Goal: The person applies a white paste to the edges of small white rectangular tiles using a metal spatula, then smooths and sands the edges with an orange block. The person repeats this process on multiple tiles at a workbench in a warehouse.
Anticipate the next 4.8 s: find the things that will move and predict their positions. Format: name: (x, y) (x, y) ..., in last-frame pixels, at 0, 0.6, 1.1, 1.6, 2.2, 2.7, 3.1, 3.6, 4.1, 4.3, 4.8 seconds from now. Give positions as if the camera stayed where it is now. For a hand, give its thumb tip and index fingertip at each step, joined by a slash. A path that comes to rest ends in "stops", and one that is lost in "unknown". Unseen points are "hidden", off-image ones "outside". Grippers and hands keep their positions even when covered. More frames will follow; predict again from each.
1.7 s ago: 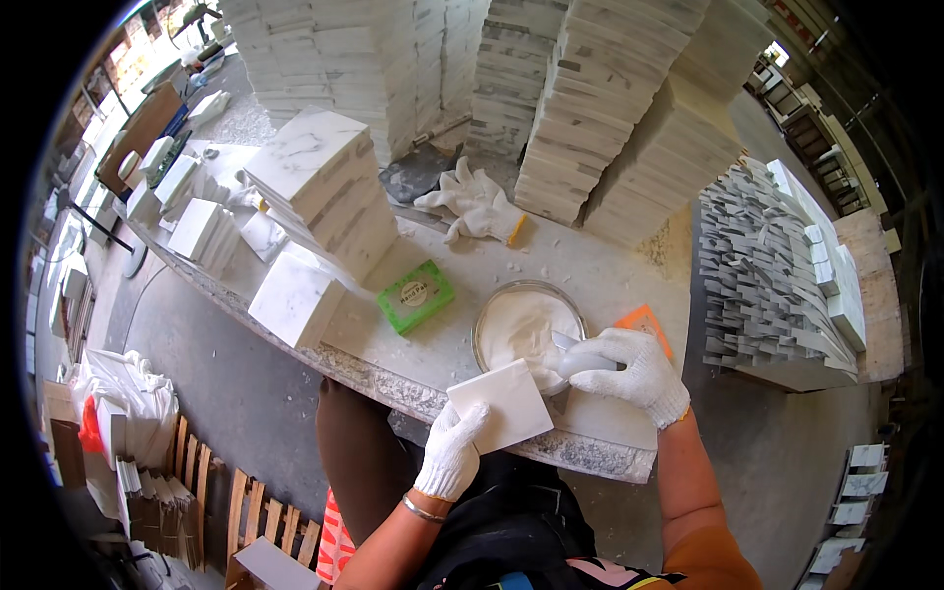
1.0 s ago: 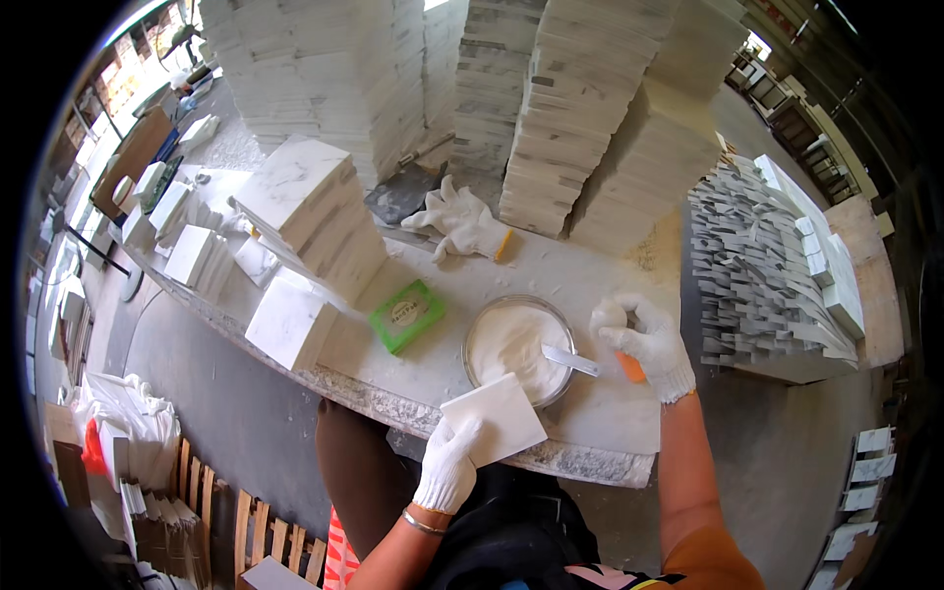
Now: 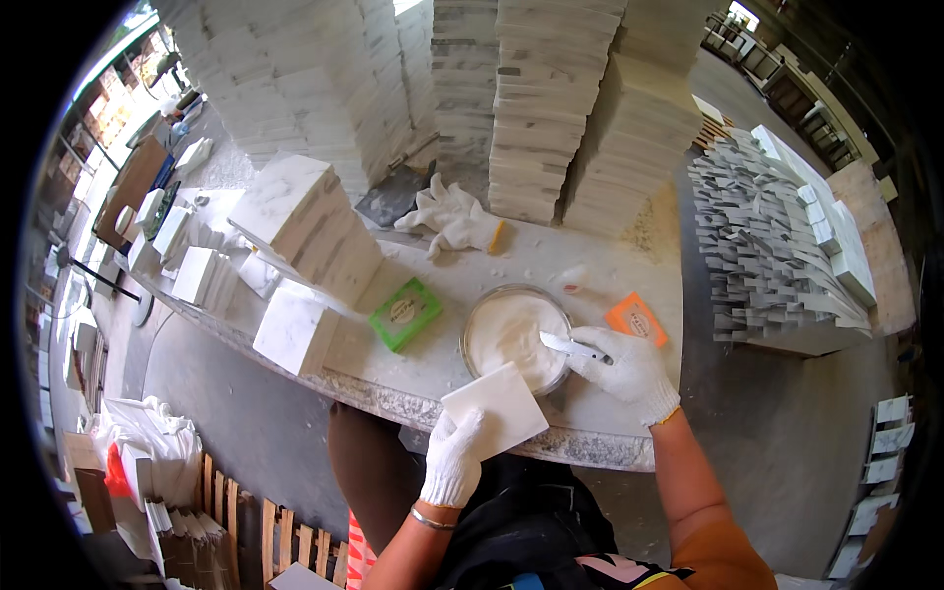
small white marble tile: (496, 410) (477, 387) (490, 364) (632, 417) (651, 412) (644, 409) (646, 409) (643, 409) (642, 409) (644, 408) (653, 411)
metal spatula blade: (572, 348) (544, 335) (577, 336) (685, 403) (662, 415) (661, 420) (620, 436) (653, 418) (653, 415) (626, 439) (656, 466)
left hand: (477, 413)/(478, 395) (472, 384)/(469, 365) (496, 372)/(486, 340) (636, 405)/(628, 394) (652, 428)/(667, 376) (625, 452)/(642, 392) (624, 450)/(643, 391) (623, 450)/(641, 392) (623, 449)/(640, 392) (623, 448)/(641, 384) (634, 468)/(660, 399)
right hand: (576, 358)/(577, 337) (574, 337)/(563, 330) (608, 353)/(607, 329) (698, 421)/(695, 406) (682, 426)/(678, 410) (677, 440)/(680, 417) (648, 453)/(647, 430) (676, 435)/(671, 414) (671, 439)/(668, 417) (655, 452)/(652, 434) (671, 482)/(672, 464)

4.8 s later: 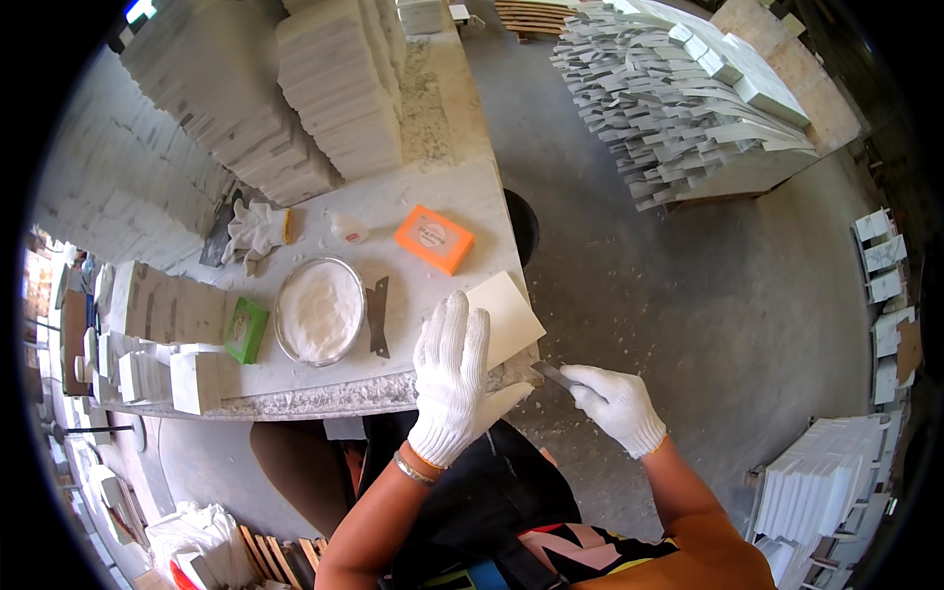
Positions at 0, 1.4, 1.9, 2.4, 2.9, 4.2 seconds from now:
small white marble tile: (494, 320) (480, 315) (480, 315) (480, 314) (481, 316) (449, 316)
metal spatula blade: (555, 375) (525, 339) (523, 339) (523, 340) (518, 343) (549, 286)
left hand: (516, 388)/(479, 307) (501, 359)/(472, 295) (504, 358)/(474, 296) (500, 358)/(476, 297) (495, 359)/(475, 297) (447, 329)/(440, 303)
right hand: (574, 389)/(565, 369) (545, 345)/(543, 322) (541, 350)/(539, 328) (541, 351)/(536, 329) (532, 348)/(529, 325) (572, 300)/(566, 294)

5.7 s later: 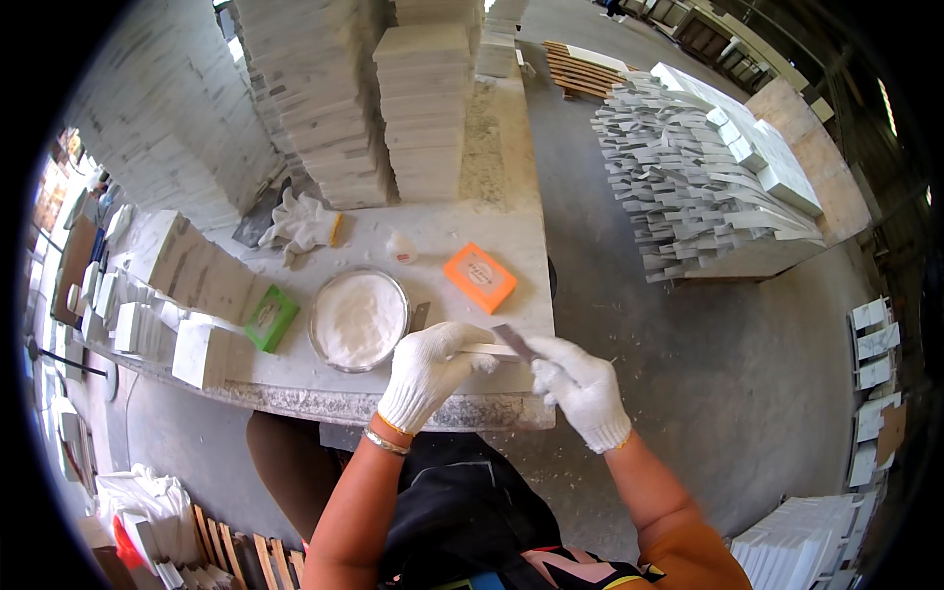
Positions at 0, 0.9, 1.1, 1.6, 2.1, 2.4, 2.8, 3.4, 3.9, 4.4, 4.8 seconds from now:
small white marble tile: (487, 351) (506, 376) (511, 374) (510, 376) (510, 376) (510, 376) (516, 376) (540, 355) stops
metal spatula blade: (516, 344) (585, 345) (604, 357) (481, 426) (475, 350) (381, 323) (395, 338) stops
orange sanding block: (479, 277) (479, 277) (479, 277) (479, 277) (479, 277) (479, 277) (482, 273) (581, 368) (575, 354) (571, 334) (576, 349)
left hand: (485, 363)/(482, 340) (497, 406)/(509, 379) (514, 425)/(518, 380) (498, 455)/(491, 445) (463, 429)/(457, 426) (492, 438)/(478, 393) (517, 415)/(510, 349) (528, 401)/(537, 346) stops
right hand: (543, 367)/(532, 336) (582, 377)/(592, 335) (602, 389)/(608, 353) (491, 466)/(494, 412) (495, 382)/(485, 347) (396, 335)/(396, 316) (480, 298)/(490, 250) (583, 378)/(591, 342) (572, 371)/(586, 331) (569, 347)/(582, 313) (573, 357)/(582, 326)

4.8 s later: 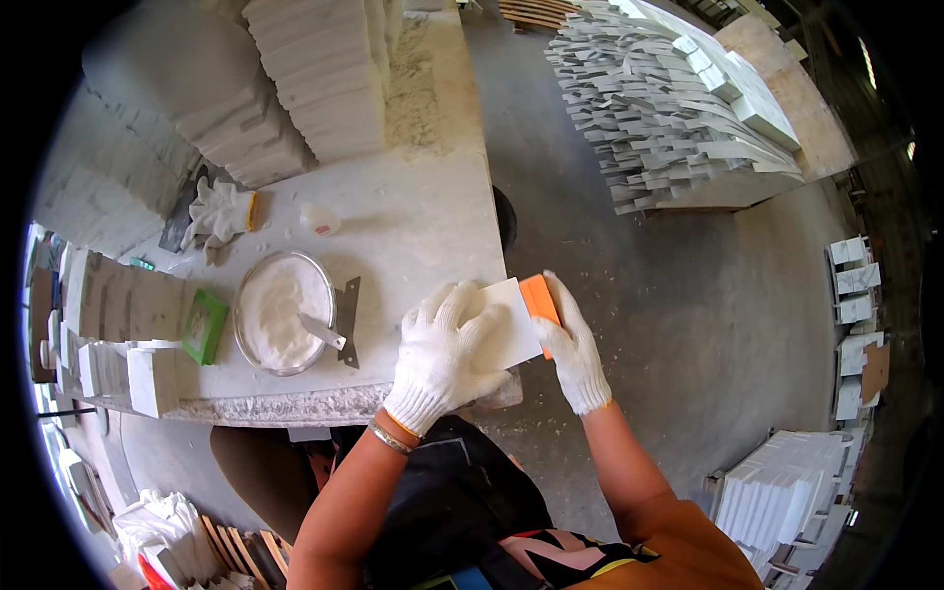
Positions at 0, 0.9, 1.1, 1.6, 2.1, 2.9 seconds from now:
small white marble tile: (496, 324) (499, 324) (496, 327) (496, 328) (495, 328) (488, 353)
orange sanding block: (541, 308) (539, 295) (549, 312) (553, 329) (540, 306) (555, 323)
right hand: (539, 319)/(548, 278) (534, 310)/(551, 264) (541, 325)/(555, 277) (553, 335)/(553, 295) (540, 319)/(552, 276) (561, 321)/(561, 290)

